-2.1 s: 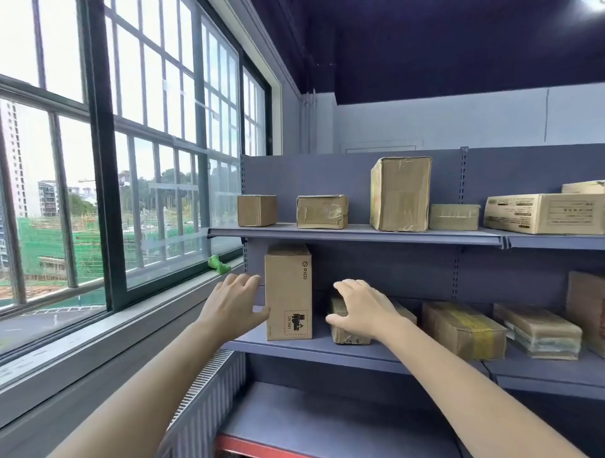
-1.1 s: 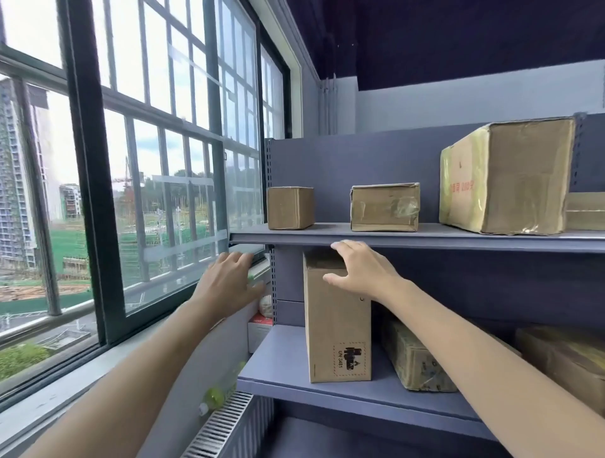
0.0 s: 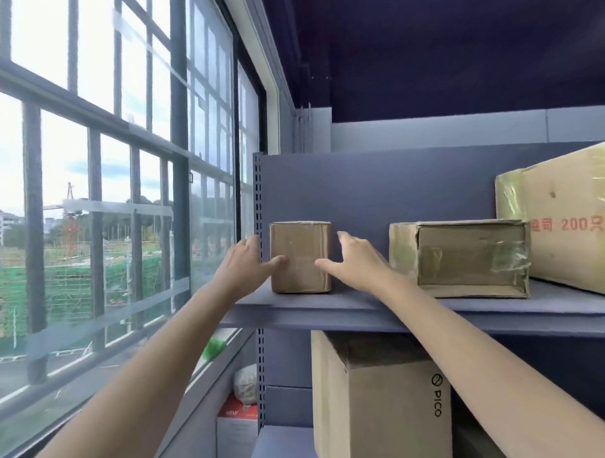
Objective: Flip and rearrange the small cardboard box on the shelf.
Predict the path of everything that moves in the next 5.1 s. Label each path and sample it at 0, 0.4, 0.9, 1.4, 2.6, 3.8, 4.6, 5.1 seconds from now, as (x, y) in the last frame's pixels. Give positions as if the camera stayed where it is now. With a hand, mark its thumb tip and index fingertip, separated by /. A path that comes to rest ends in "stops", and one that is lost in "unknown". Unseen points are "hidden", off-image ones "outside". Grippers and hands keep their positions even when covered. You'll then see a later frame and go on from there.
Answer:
small oblong cardboard box with white and yellow label: (301, 257) (302, 254) (327, 241) (354, 217) (335, 221) (325, 242) (319, 273) (311, 265)
left hand: (284, 255)/(259, 242) (286, 256)/(277, 256) (304, 272)/(294, 240) (319, 245)/(328, 226) (341, 263)/(313, 235) (270, 236)/(250, 223) (289, 286)/(251, 225) (284, 277)/(264, 228)
right hand: (317, 257)/(337, 233) (308, 261)/(323, 251) (341, 247)/(347, 235) (384, 232)/(378, 226) (380, 257)/(371, 234) (378, 244)/(399, 207) (348, 267)/(371, 216) (334, 271)/(350, 230)

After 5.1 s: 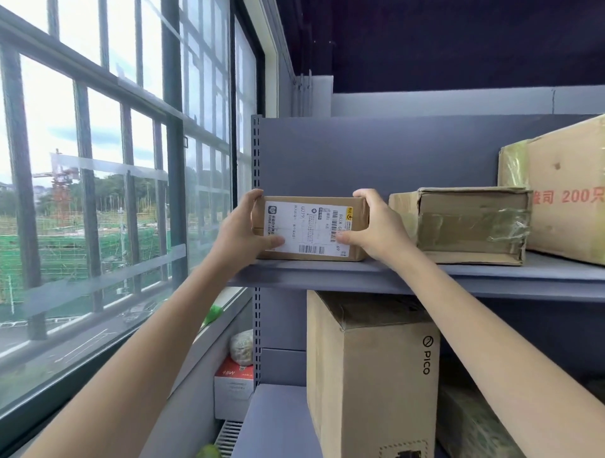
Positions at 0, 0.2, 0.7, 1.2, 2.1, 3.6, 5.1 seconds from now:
medium cardboard box with slanted red-cornered label: (462, 226) (462, 226) (462, 226) (462, 226) (493, 196) (576, 171) (498, 210)
left hand: (283, 239)/(263, 189) (281, 237)/(264, 190) (295, 225)/(265, 170) (424, 231)/(402, 181) (483, 223)/(452, 186) (513, 226)/(456, 182) (464, 262)/(397, 195)
right hand: (334, 235)/(351, 195) (332, 234)/(349, 196) (359, 227)/(371, 183) (507, 230)/(515, 194) (519, 218)/(526, 198) outside (534, 238)/outside

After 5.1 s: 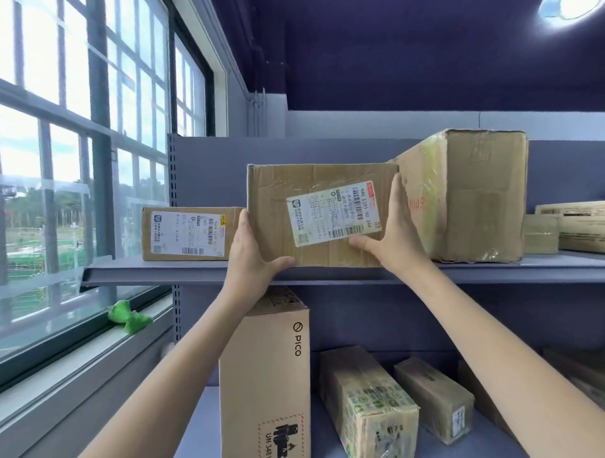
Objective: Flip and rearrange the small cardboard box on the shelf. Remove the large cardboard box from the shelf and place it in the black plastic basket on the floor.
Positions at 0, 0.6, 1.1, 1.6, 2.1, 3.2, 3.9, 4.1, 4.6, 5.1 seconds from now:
large cardboard box with yellow-green tape and handwriting: (463, 196) (463, 196) (463, 196) (463, 196) (463, 196) (507, 200) (551, 203) (532, 201) (581, 186) outside
left hand: (295, 256)/(247, 205) (288, 239)/(266, 217) (285, 241)/(265, 223) (295, 245)/(277, 210) (413, 237)/(394, 204) (514, 207)/(488, 185) (600, 129)/(559, 153) (572, 165)/(542, 162) outside/(566, 188) outside
right hand: (348, 237)/(397, 173) (347, 240)/(383, 185) (345, 241)/(377, 189) (368, 236)/(390, 204) (491, 230)/(497, 215) (577, 249)/(574, 216) (590, 297)/outside (570, 280)/(544, 273) outside outside

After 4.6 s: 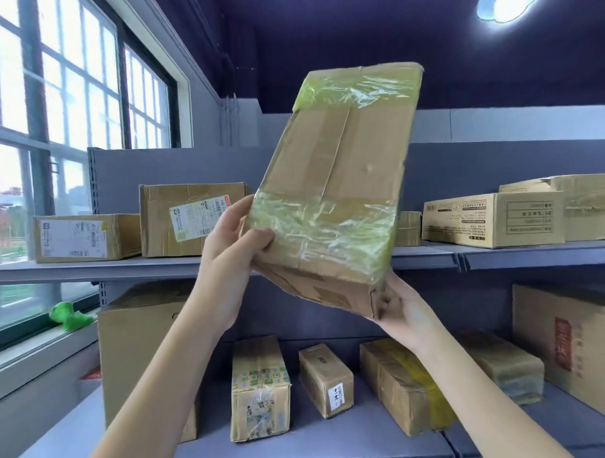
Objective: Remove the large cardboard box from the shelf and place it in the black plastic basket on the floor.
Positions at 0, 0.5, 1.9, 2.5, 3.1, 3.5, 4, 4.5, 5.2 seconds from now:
large cardboard box with yellow-green tape and handwriting: (333, 191) (373, 162) (328, 195) (355, 264) outside hidden outside outside outside
left hand: (269, 234)/(270, 195) (335, 228)/(287, 179) (257, 239)/(253, 208) (284, 314)/(270, 272) outside outside outside outside outside
right hand: (378, 263)/(364, 265) (404, 254)/(427, 233) (375, 263)/(389, 226) (423, 329)/(435, 281) outside outside outside outside outside

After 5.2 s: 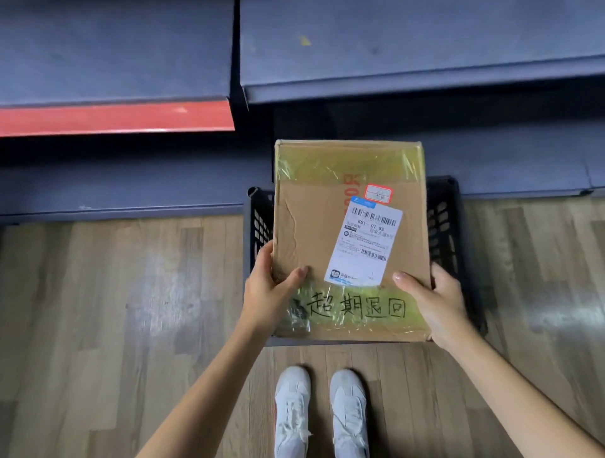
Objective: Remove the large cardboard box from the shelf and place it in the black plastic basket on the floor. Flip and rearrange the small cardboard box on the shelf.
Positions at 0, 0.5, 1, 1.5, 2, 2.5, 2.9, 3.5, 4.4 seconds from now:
large cardboard box with yellow-green tape and handwriting: (351, 240) (331, 251) (313, 255) (303, 257) (305, 256) (302, 266) (302, 266) (302, 266) hidden
left hand: (303, 268)/(287, 241) (302, 286)/(285, 263) (294, 288)/(267, 257) (291, 280)/(279, 253) (300, 286)/(285, 261) (290, 261)/(279, 227) (214, 176)/(174, 63) unknown
right hand: (393, 275)/(400, 263) (374, 297)/(380, 278) (358, 292)/(361, 276) (341, 289)/(346, 275) (338, 288)/(347, 277) (329, 260)/(341, 219) (341, 133)/(372, 8) unknown

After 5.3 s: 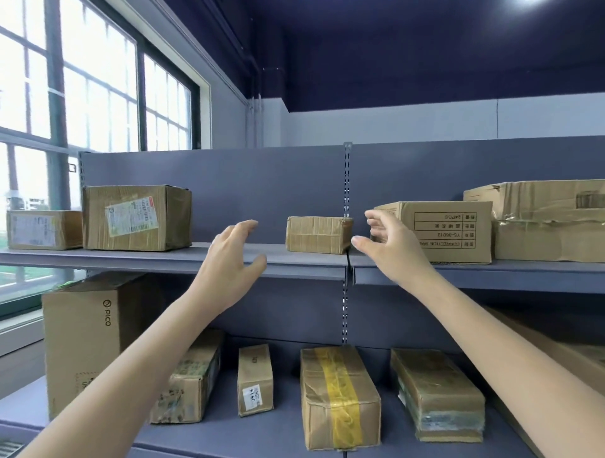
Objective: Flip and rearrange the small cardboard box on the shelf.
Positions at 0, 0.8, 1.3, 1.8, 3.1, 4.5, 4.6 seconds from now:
small flat cardboard box with white and blue label: (319, 234) (312, 233) (315, 225) (305, 209) (273, 210) (250, 229) (250, 229)
left hand: (263, 251)/(257, 217) (287, 232)/(280, 225) (291, 231)/(292, 226) (290, 222)/(281, 180) (258, 204)/(239, 193) (240, 233)/(231, 208) (240, 233)/(231, 208)
right hand: (353, 234)/(362, 207) (325, 223)/(345, 207) (328, 222)/(346, 204) (334, 194)/(333, 200) (295, 231)/(300, 220) (275, 234)/(267, 205) (274, 235)/(267, 205)

